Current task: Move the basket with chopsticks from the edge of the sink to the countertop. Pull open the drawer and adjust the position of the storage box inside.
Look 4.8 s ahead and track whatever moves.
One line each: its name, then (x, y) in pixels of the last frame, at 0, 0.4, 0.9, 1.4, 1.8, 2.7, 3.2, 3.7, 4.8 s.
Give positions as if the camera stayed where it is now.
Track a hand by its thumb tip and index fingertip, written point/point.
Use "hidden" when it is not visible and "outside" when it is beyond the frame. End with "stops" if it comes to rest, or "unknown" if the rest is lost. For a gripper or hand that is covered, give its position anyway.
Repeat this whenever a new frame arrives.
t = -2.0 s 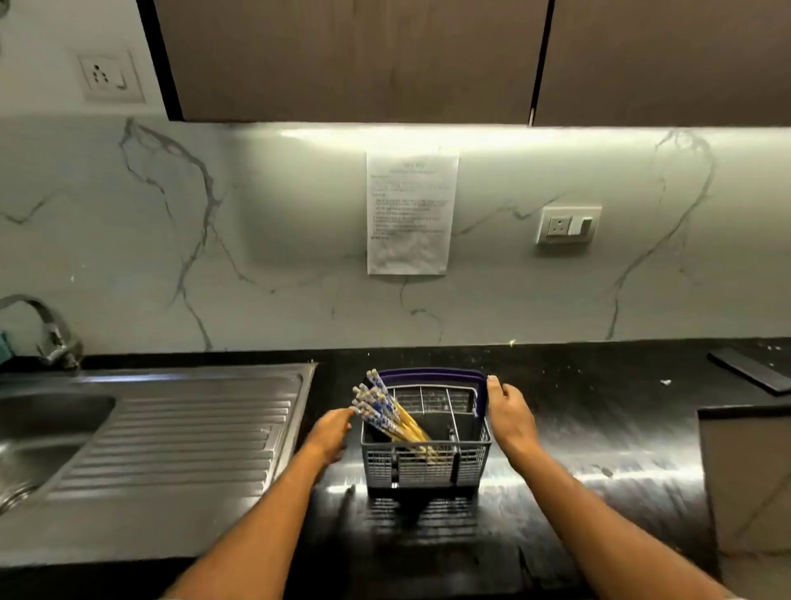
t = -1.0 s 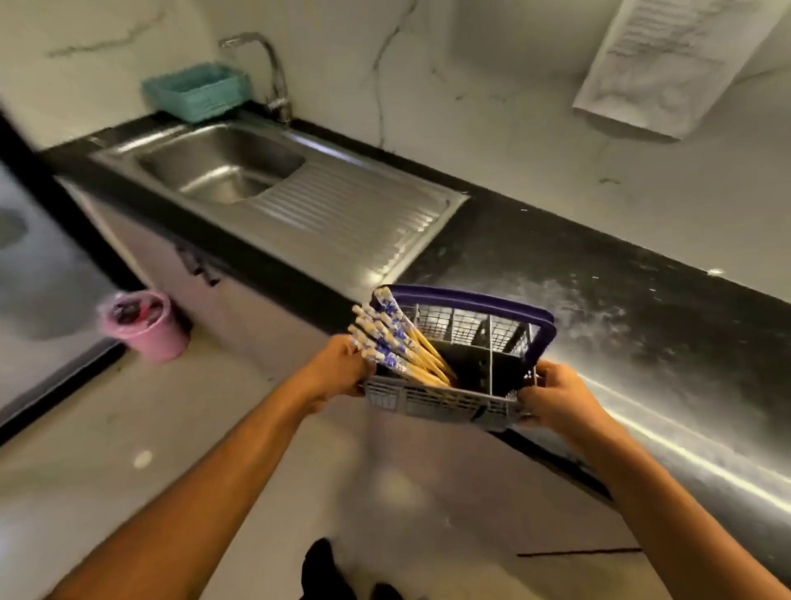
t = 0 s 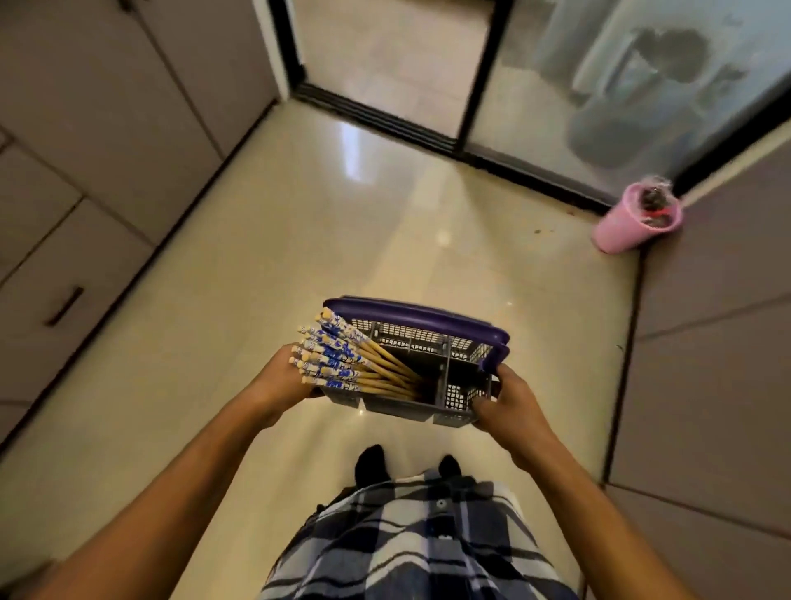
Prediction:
grey cutlery basket with purple handle: (412, 367) (264, 291) (62, 187) outside outside outside outside stops
left hand: (335, 372)/(344, 358) (193, 343)/(183, 313) outside outside outside outside outside outside outside
right hand: (464, 399)/(472, 361) (320, 287)/(311, 258) (111, 147)/(86, 131) outside outside outside outside outside outside

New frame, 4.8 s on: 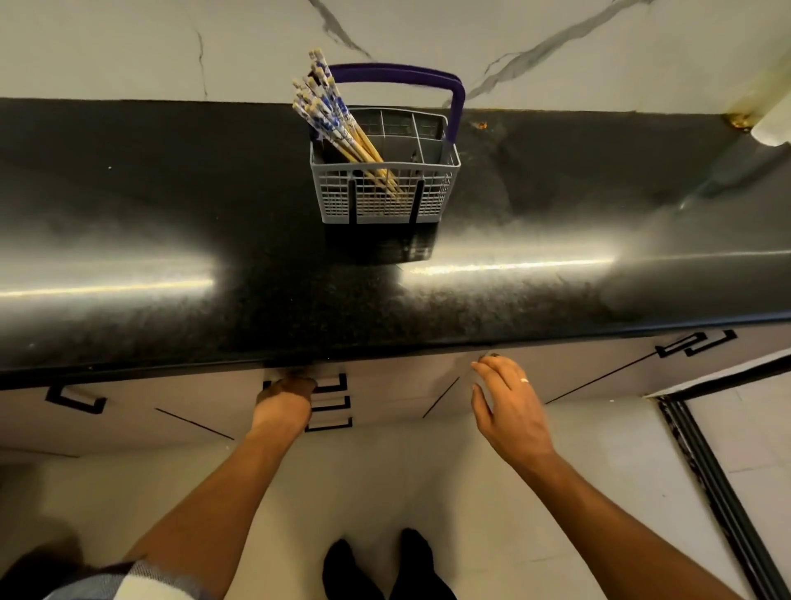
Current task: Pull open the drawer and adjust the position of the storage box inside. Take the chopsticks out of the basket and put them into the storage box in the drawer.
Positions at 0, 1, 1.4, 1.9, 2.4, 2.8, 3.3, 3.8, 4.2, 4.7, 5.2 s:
kitchen drawer with black handle: (309, 382) (303, 462) (305, 491) (317, 507) (325, 484) stops
white hinged plastic storage box: hidden (417, 448) (417, 448) (417, 448) (415, 466) (409, 464) stops
pair of wooden chopsticks with blue-white tops: hidden hidden hidden hidden hidden hidden hidden hidden (359, 122) outside (466, 47)
left hand: (293, 401)/(311, 384) (338, 550)/(332, 520) (308, 597)/(319, 598) (321, 590)/(327, 584) (355, 501)/(347, 455) (352, 497)/(351, 444) (357, 370)/(347, 351) (318, 133)/(322, 136) (286, 141)/(293, 138) outside (472, 41)/(493, 41)
right hand: (477, 390)/(478, 368) (511, 499)/(506, 469) (517, 549)/(516, 523) (511, 571)/(508, 507) (477, 482)/(472, 463) (479, 488)/(470, 446) (417, 353)/(413, 332) (344, 126)/(349, 109) (328, 97)/(332, 94) outside outside

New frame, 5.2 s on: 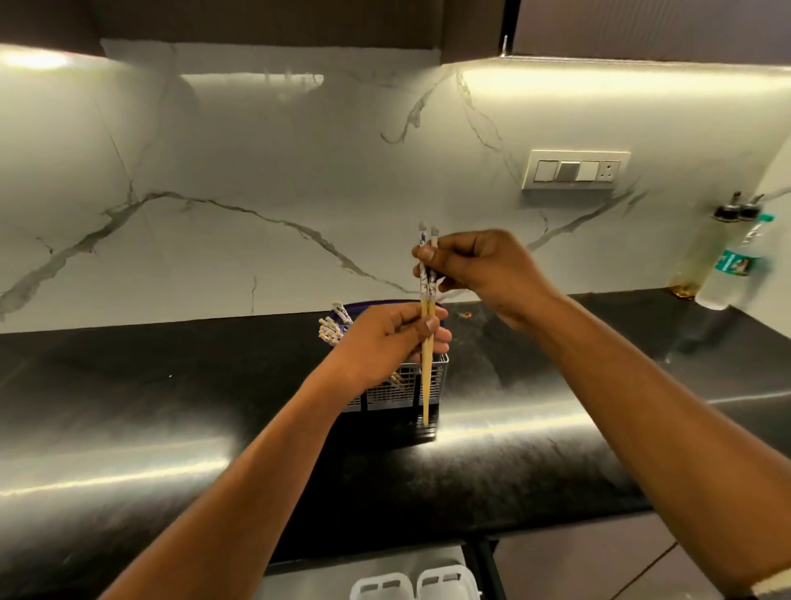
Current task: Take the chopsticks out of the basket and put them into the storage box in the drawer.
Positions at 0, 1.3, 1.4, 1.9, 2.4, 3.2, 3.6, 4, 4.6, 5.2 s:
pair of wooden chopsticks with blue-white tops: (428, 324) (449, 520) (452, 559) outside outside outside stops
left hand: (431, 320)/(445, 314) (451, 512)/(465, 520) (453, 548)/(466, 555) outside outside outside outside (354, 440)/(362, 444) (316, 338)/(323, 344) (306, 344)/(313, 351)
right hand: (424, 254)/(416, 259) (465, 526)/(463, 517) (473, 587)/(470, 586) outside outside outside outside (427, 473)/(425, 481) (345, 347)/(350, 345) (349, 341)/(355, 349)

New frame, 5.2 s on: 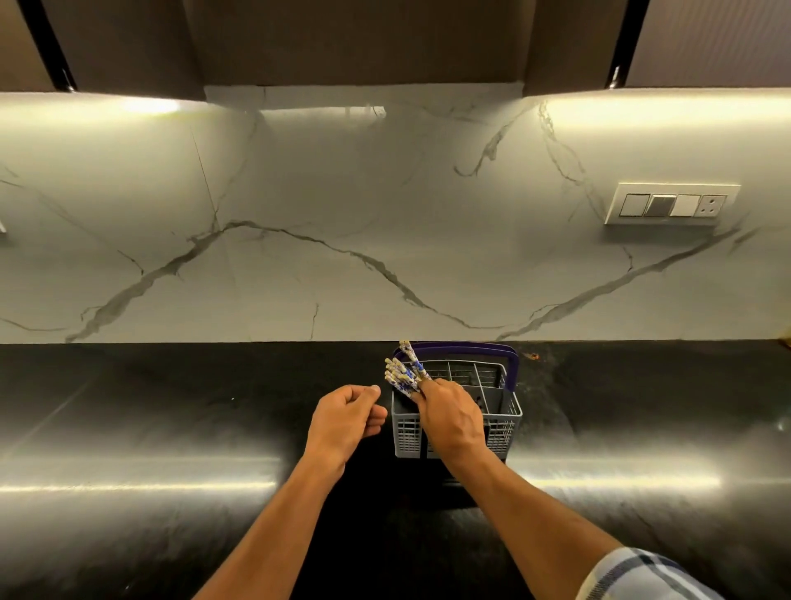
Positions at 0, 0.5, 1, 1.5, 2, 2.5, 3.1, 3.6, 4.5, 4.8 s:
pair of wooden chopsticks with blue-white tops: (426, 393) (455, 343) (529, 348) (553, 396) outside outside outside outside outside outside
left hand: (374, 388)/(380, 396) (408, 300)/(410, 277) (527, 249)/(541, 216) (535, 290)/(540, 263) (548, 543)/(545, 510) outside outside outside outside outside
right hand: (416, 386)/(422, 394) (440, 311)/(443, 317) (505, 287)/(504, 286) (540, 405)/(534, 410) outside outside outside outside outside outside

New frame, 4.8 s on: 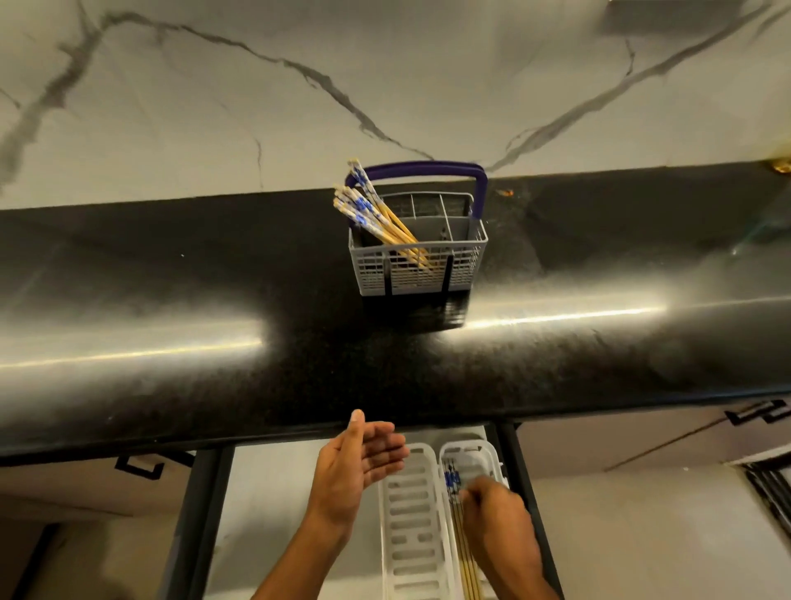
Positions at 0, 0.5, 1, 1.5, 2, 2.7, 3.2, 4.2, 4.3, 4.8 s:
pair of wooden chopsticks with blue-white tops: hidden hidden (373, 212) (383, 190) (404, 53) (491, 51) (483, 165) (479, 547) (484, 555) (475, 549)
left hand: (359, 415)/(395, 431) (337, 251)/(354, 253) (290, 215)/(306, 212) (306, 159)/(317, 153) (415, 17)/outside (507, 19)/outside (489, 131)/(501, 120) (472, 504)/(476, 514) (451, 494)/(452, 508) (394, 475)/(403, 489)
right hand: (464, 490)/(460, 501) (400, 263)/(397, 268) (357, 205)/(356, 199) (357, 142)/(360, 138) outside outside outside (477, 546)/(471, 562) (485, 555)/(482, 576) (485, 549)/(483, 547)

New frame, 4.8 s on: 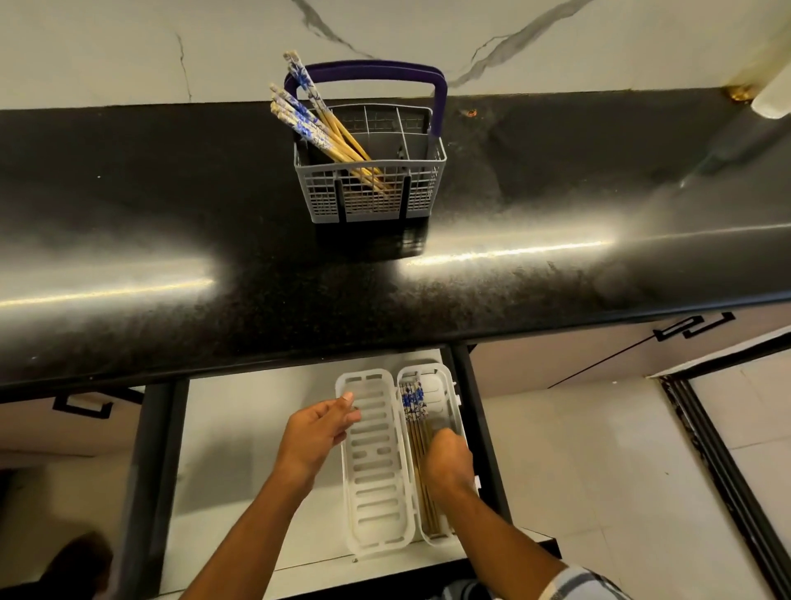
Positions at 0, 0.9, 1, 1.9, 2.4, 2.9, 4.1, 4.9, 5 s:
pair of wooden chopsticks with blue-white tops: (428, 455) (425, 454) (425, 454) (427, 454) (422, 422) hidden hidden hidden hidden
pair of wooden chopsticks with blue-white tops: hidden hidden hidden hidden hidden hidden (367, 9) outside outside
left hand: (350, 397)/(360, 409) (333, 403)/(342, 412) (332, 404)/(341, 413) (333, 405)/(342, 414) (313, 370)/(331, 382) (275, 131)/(278, 131) outside outside outside
right hand: (437, 454)/(435, 454) (431, 454)/(431, 452) (431, 455)/(431, 452) (429, 464)/(429, 459) (405, 416)/(397, 415) (377, 251)/(368, 236) (430, 80)/(428, 40) outside outside

